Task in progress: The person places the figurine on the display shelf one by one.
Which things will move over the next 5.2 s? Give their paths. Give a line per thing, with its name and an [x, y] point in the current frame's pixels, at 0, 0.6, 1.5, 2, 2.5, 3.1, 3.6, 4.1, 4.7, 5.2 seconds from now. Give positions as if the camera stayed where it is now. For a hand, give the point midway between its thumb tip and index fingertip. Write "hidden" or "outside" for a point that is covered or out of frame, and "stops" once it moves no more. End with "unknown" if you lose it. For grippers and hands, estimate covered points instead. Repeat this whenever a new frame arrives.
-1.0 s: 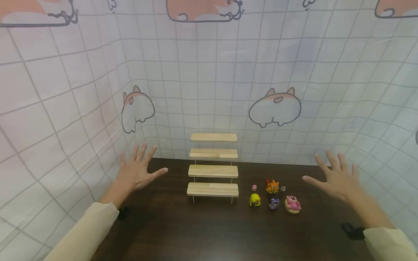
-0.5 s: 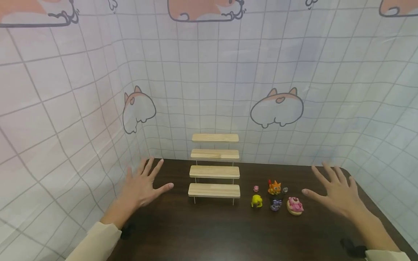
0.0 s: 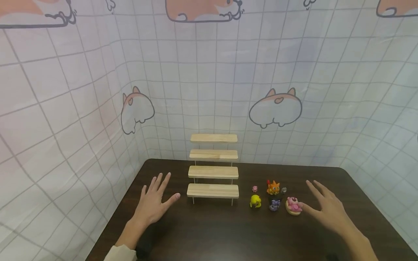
pink bear figurine on a cream base: [293, 206] [293, 206] [293, 206] [293, 204] [293, 205] [293, 205] [294, 205] [295, 204] [294, 200] [292, 195]
left hand: [175, 181] [177, 182] [184, 183] [189, 184] stops
right hand: [298, 189] [293, 199] [292, 199] [291, 200] [290, 201] [290, 202] [291, 201] [291, 200] [292, 197] [290, 192]

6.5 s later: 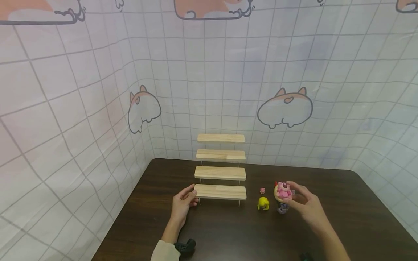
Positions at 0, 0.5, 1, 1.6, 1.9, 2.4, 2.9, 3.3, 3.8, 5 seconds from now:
pink bear figurine on a cream base: [283, 191] [267, 189] [251, 185] [238, 179] [232, 177] [223, 173] [214, 169] [208, 169] stops
right hand: [281, 187] [265, 185] [249, 181] [235, 176] [231, 174] [223, 170] [214, 165] [207, 166] stops

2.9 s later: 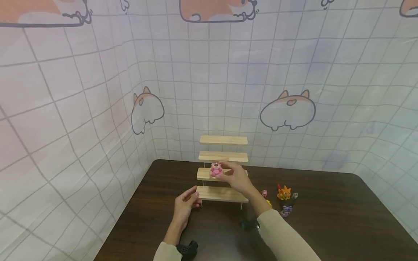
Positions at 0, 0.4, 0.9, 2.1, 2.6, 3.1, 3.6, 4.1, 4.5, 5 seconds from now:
pink bear figurine on a cream base: [216, 170] [210, 171] [207, 171] stops
right hand: [216, 167] [210, 167] [208, 167] [208, 168] [208, 168] [212, 168] [229, 180] [262, 180] [278, 178] [289, 182]

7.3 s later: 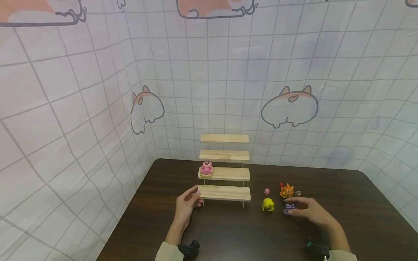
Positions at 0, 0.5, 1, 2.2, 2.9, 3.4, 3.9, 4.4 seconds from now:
purple and black figurine: [289, 208] [290, 207] [290, 203] [281, 189] [267, 186] [251, 186] [238, 178] [229, 170]
right hand: [283, 202] [283, 201] [284, 197] [275, 186] [261, 182] [247, 182] [234, 175] [226, 166]

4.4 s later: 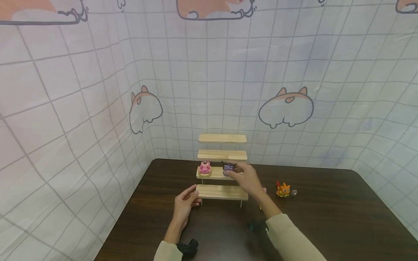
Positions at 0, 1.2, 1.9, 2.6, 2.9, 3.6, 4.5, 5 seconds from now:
right hand: [224, 165] [220, 164] [220, 164] [228, 166] [241, 171] [264, 182] [264, 195] [262, 198]

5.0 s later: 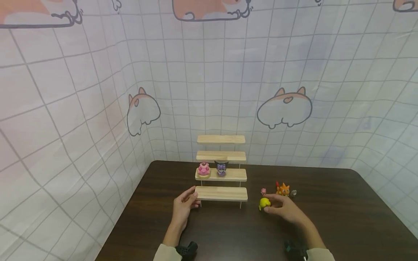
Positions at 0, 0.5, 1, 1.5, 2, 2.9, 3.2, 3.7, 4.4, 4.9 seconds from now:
yellow figurine: [265, 204] [265, 204] [264, 202] [264, 195] [263, 190] [258, 178] [252, 173] [244, 169] [240, 170] [240, 171]
right hand: [261, 199] [261, 199] [261, 197] [260, 191] [259, 187] [255, 176] [248, 170] [241, 166] [238, 167] [238, 167]

